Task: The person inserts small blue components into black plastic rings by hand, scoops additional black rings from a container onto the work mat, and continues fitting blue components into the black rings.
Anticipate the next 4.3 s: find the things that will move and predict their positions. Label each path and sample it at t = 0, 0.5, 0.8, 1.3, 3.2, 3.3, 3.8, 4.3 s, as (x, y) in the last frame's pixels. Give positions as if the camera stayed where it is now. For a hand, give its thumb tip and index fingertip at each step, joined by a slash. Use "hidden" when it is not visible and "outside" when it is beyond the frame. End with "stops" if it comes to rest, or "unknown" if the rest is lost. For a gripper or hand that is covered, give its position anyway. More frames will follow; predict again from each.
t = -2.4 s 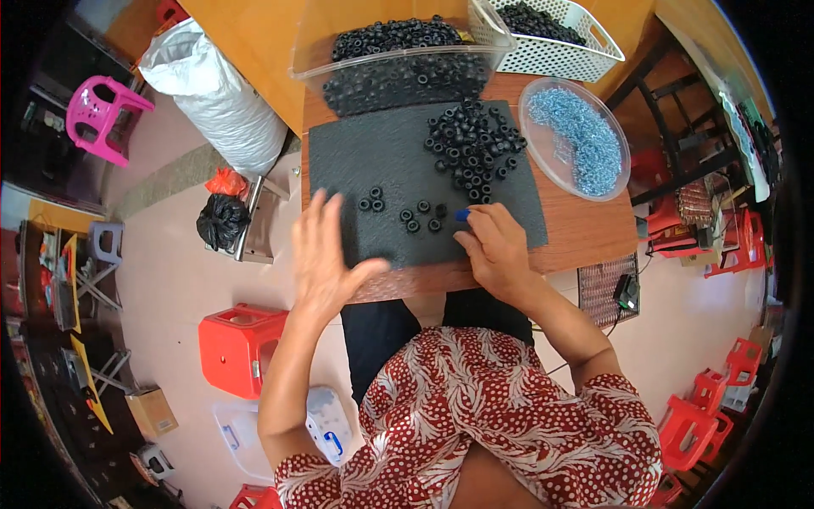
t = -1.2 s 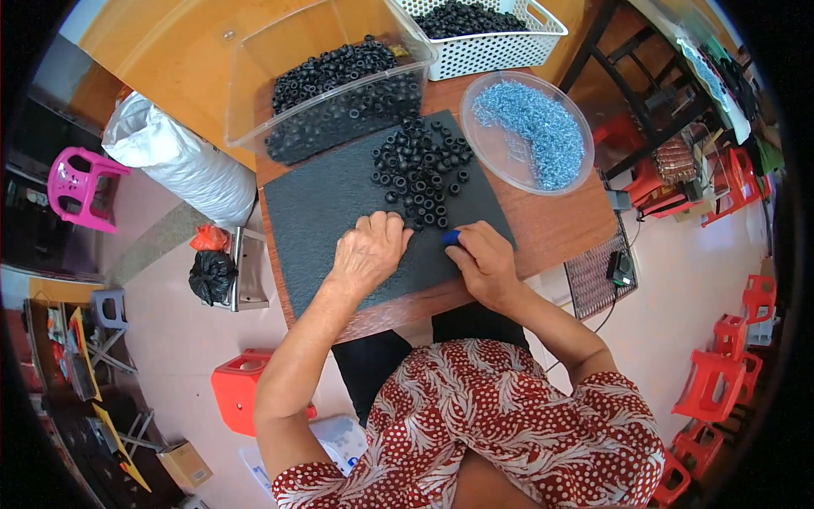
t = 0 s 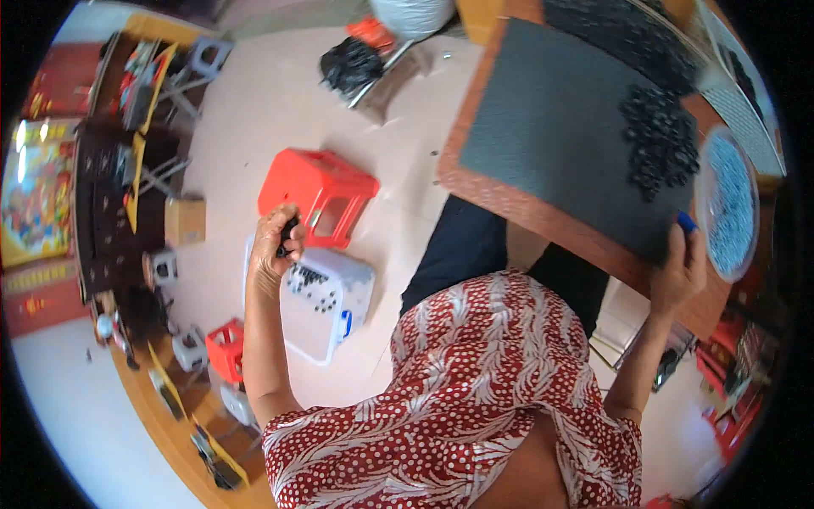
clear plastic bin of black rings: (626, 36) (626, 36) (626, 36) (626, 36) outside stops
left hand: (293, 205)/(295, 216) (263, 299)/(263, 306) (273, 245)/(274, 249) (255, 200)/(245, 200) outside outside outside outside
right hand: (678, 230)/(682, 217) (674, 223)/(682, 217) (673, 227)/(683, 228) (697, 223)/(706, 227) (654, 54)/(656, 55) (655, 55)/(657, 55) (666, 62)/(663, 60) (680, 94)/(683, 94)

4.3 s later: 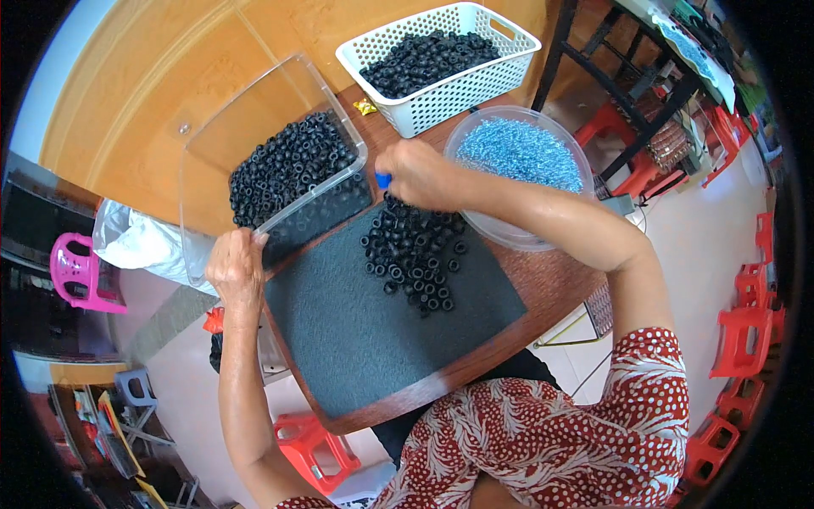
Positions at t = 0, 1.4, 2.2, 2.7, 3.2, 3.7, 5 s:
clear plastic bin of black rings: (277, 168) (283, 180) (281, 172) (286, 159) (292, 156) (290, 165) (290, 165)
pile of black rings: (415, 251) (415, 251) (415, 251) (415, 251) (415, 251) (413, 253) (410, 280)
left hand: (260, 233)/(250, 239) (257, 247)/(247, 253) (265, 235)/(255, 242) (278, 220)/(267, 229) (278, 224)/(264, 217) (373, 231)/(365, 211) (377, 281)/(375, 265)
right hand: (393, 184)/(394, 180) (329, 109)/(333, 105) (372, 154)/(382, 153) (410, 204)/(413, 203) (409, 211)/(401, 212) (416, 198)/(408, 197) (423, 257)/(396, 244)

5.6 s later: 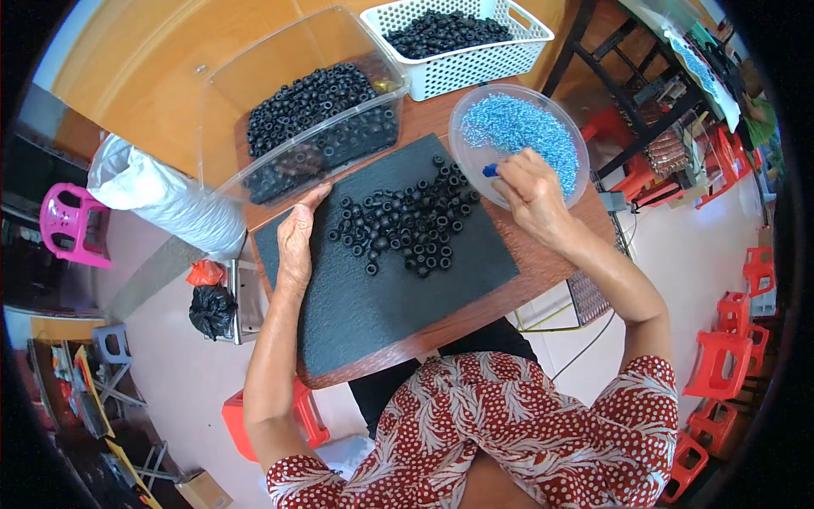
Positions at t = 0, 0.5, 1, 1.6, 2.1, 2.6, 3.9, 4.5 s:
black plastic ring: (334, 235) (332, 235) (329, 251) (407, 312) (429, 325) (402, 319) (396, 295) (396, 297)
left hand: (302, 201)/(326, 189) (334, 242)/(327, 221) (335, 263)/(327, 239) (409, 316)/(407, 292) (439, 332)/(425, 314) (409, 323)/(402, 310) (398, 297)/(388, 284) (398, 299)/(390, 284)
right hand: (497, 186)/(504, 182) (491, 243)/(487, 230) (492, 259)/(491, 246) (415, 306)/(417, 301) (437, 320)/(437, 318) (445, 299)/(453, 292) (500, 178)/(505, 173) (506, 172)/(511, 170)

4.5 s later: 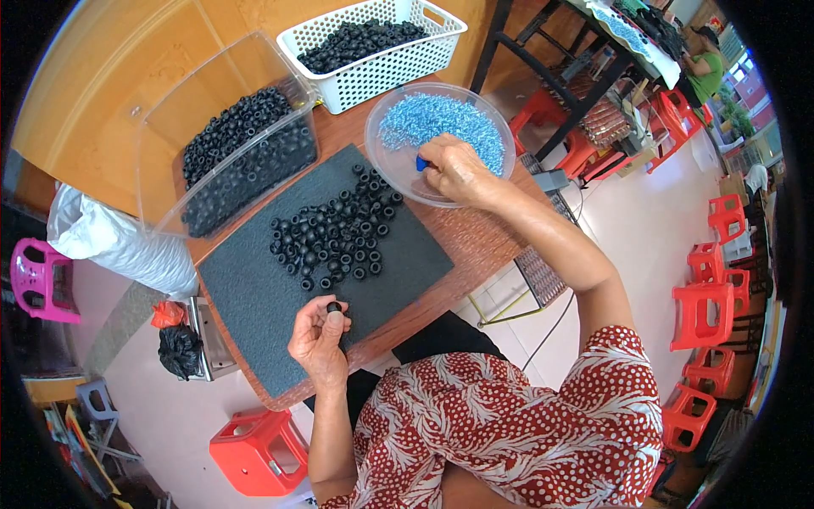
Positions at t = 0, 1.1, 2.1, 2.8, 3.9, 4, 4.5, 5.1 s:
black plastic ring: (334, 308) (351, 312) (366, 323) (334, 317) (320, 296) (321, 297) (329, 304) (337, 304)
left hand: (338, 309)/(329, 296) (352, 317)/(346, 300) (368, 327)/(362, 311) (329, 320)/(331, 306) (316, 297)/(318, 285) (316, 300)/(318, 288) (325, 308)/(327, 293) (332, 310)/(332, 295)
right hand: (430, 169)/(435, 166) (357, 309)/(363, 302) (374, 322)/(379, 315) (377, 278)/(376, 265) (360, 275)/(358, 270) (358, 275)/(357, 268) (355, 295)/(354, 281) (366, 307)/(362, 291)

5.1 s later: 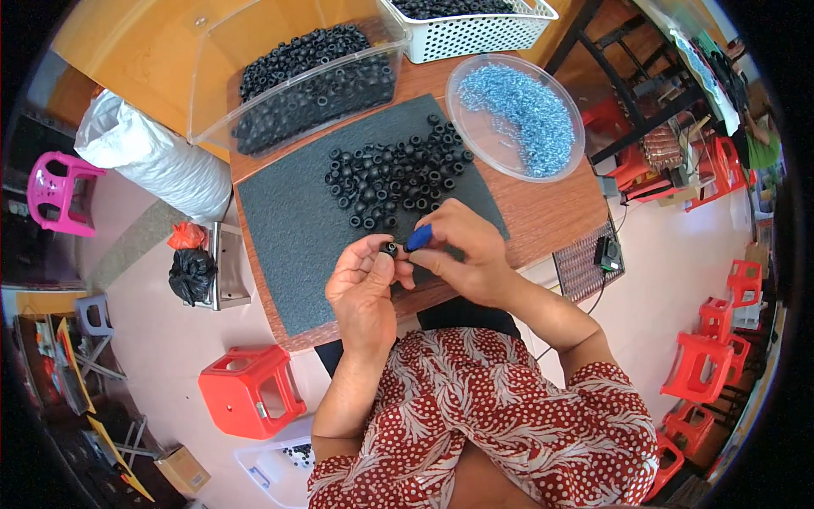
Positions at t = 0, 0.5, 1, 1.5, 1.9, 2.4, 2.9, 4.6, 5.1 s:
black plastic ring: (389, 248) (383, 251) (392, 248) (395, 252) (408, 257) (414, 255) (420, 256) (432, 249) (430, 243)
left hand: (383, 253)/(385, 238) (378, 257)/(378, 241) (387, 254)/(385, 239) (393, 258)/(393, 241) (409, 264)/(403, 243) (415, 261)/(413, 242) (422, 261)/(421, 243) (421, 250)/(426, 242) (412, 239)/(417, 234)
right hand: (418, 258)/(420, 240) (418, 263)/(413, 244) (410, 269)/(412, 253) (423, 259)/(425, 243) (428, 254)/(431, 249) (432, 257)/(433, 244) (436, 257)/(437, 246) (441, 255)/(442, 237) (430, 259)/(430, 230)

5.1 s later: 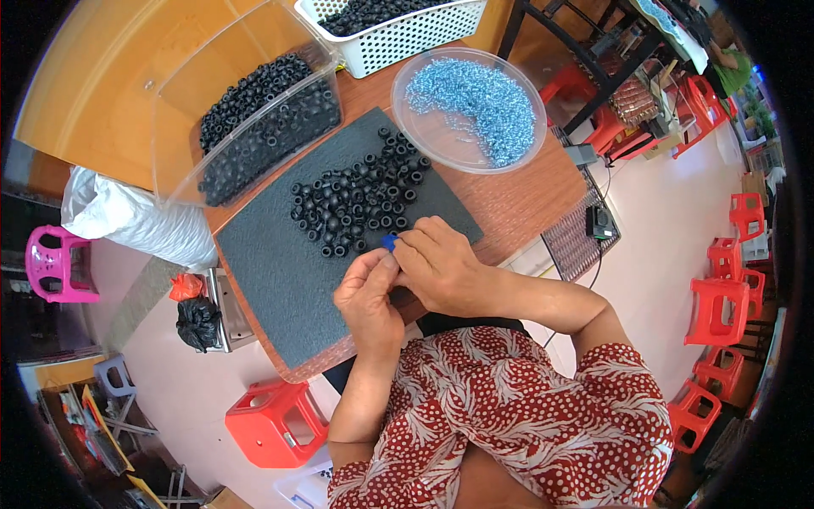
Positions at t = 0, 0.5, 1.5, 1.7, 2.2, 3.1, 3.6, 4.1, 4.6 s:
black plastic ring: (401, 260) (399, 254) (408, 256) (410, 257) (404, 250) (392, 237) hidden hidden hidden
black plastic ring: hidden hidden hidden (326, 251) (331, 255) (341, 264) (366, 263) (368, 259) hidden
left hand: (383, 259)/(387, 253) (384, 257)/(409, 258) (396, 268)/(413, 261) (364, 277)/(367, 267) (330, 262)/(329, 249) (335, 267)/(333, 252) (358, 265)/(352, 249) (360, 265)/(361, 243) (370, 268)/(373, 252)
right hand: (405, 275)/(396, 248) (402, 269)/(401, 235) (414, 282)/(406, 258) (416, 266)/(417, 248) (419, 203)/(428, 187) (390, 218)/(384, 197) (378, 269)/(375, 251) (375, 252)/(398, 249) (380, 253)/(398, 244)

